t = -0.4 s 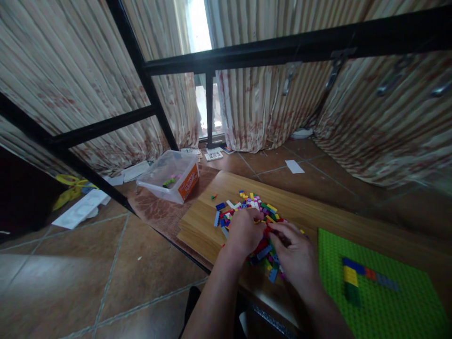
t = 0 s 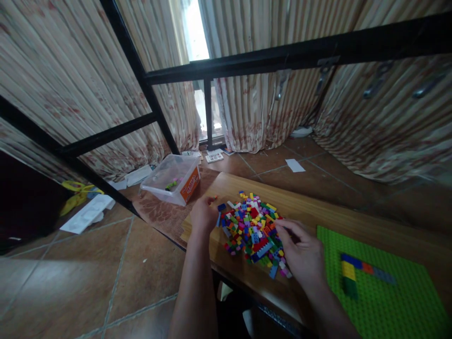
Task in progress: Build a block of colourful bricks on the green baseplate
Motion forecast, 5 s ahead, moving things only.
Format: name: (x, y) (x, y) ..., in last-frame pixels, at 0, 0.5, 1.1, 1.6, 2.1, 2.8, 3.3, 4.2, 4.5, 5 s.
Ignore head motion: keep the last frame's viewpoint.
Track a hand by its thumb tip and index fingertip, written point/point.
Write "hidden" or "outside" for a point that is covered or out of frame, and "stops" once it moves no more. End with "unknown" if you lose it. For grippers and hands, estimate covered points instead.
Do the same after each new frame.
dark blue brick: (222, 207) (262, 221) (345, 251) (416, 296) (383, 281) (385, 278) (388, 280) hidden hidden hidden
left hand: (217, 207)/(216, 200) (234, 200)/(232, 199) (361, 251)/(352, 255) (361, 258)/(359, 252) (371, 274)/(375, 258) (376, 274)/(374, 258) (380, 278)/(378, 262) (388, 284)/(380, 258) (388, 283)/(377, 255) (385, 282)/(372, 255)
right hand: (279, 226)/(274, 225) (280, 223)/(270, 221) (349, 261)/(348, 242) (423, 307)/(408, 285) (407, 295)/(397, 280) (400, 287)/(390, 289) (405, 288)/(394, 291) (400, 284)/(396, 291) (396, 284)/(395, 290) (393, 283)/(394, 289)

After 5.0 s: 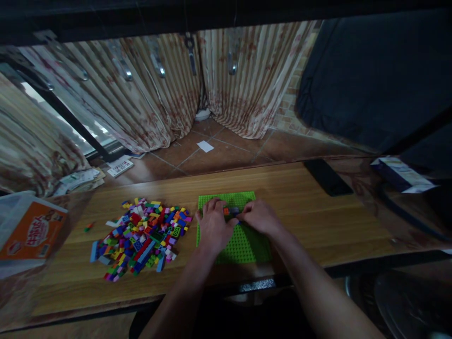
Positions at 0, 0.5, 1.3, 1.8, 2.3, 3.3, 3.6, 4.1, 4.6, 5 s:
long light blue brick: (145, 251) (145, 251) (145, 251) hidden hidden (148, 239) (149, 242) hidden hidden hidden
right hand: (238, 216)/(240, 219) (254, 207)/(255, 206) (234, 206)/(234, 206) (209, 212)/(209, 212) (140, 278)/(131, 280) (149, 245)/(148, 243) (156, 241)/(156, 239) (161, 241)/(162, 239) stops

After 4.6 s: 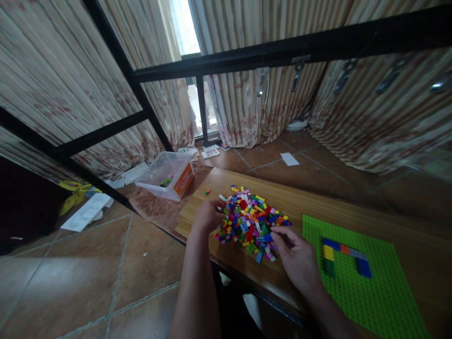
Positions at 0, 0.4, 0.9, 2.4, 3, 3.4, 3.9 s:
grey brick: hidden hidden hidden (338, 276) (347, 278) (344, 273) (338, 269)
left hand: (222, 217)/(225, 209) (221, 205)/(222, 206) (215, 211)/(215, 212) (342, 274)/(333, 265) (320, 260)/(318, 269) (326, 261)/(317, 265) (330, 263)/(318, 262)
right hand: (274, 234)/(270, 230) (273, 233)/(269, 229) (274, 232)/(271, 229) (332, 279)/(326, 272) (350, 284)/(342, 278) (347, 280)/(342, 267) (347, 276)/(340, 271)

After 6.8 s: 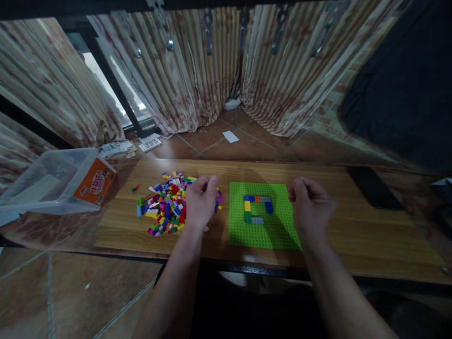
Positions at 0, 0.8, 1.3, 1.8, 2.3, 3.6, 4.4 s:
dark blue brick: hidden (200, 225) (200, 225) (197, 227) (207, 214) (269, 219) (267, 221)
left hand: (218, 178)/(217, 194) (187, 163)/(192, 181) (123, 176)/(132, 188) (123, 184)/(123, 191) (138, 179)/(140, 184) (262, 215)/(262, 219) (263, 217)/(262, 219)
right hand: (298, 179)/(292, 184) (327, 175)/(317, 180) (249, 206)/(245, 207) (202, 233)/(196, 223) (207, 218)/(203, 214) (272, 222)/(265, 220) (269, 224)/(265, 220)

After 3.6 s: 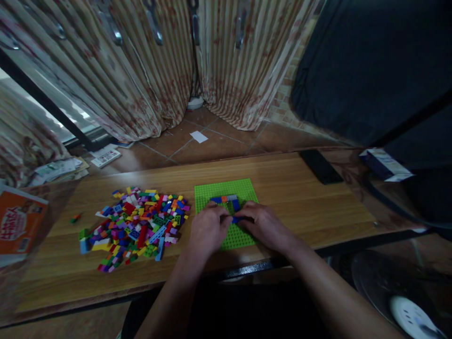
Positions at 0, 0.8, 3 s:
left hand: (229, 217)/(230, 221) (230, 218)/(230, 221) (262, 237)/(243, 207)
right hand: (240, 221)/(232, 221) (238, 224)/(233, 220) (184, 219)/(181, 219)

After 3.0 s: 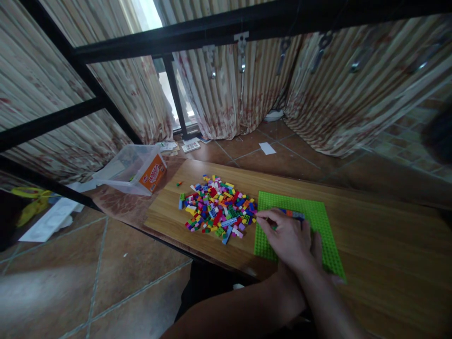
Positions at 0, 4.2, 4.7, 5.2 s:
small purple brick: hidden (243, 227) (243, 226) (260, 218)
right hand: (261, 218)/(255, 217) (245, 228)/(246, 231) (247, 229)/(247, 231) (263, 220)/(260, 220)

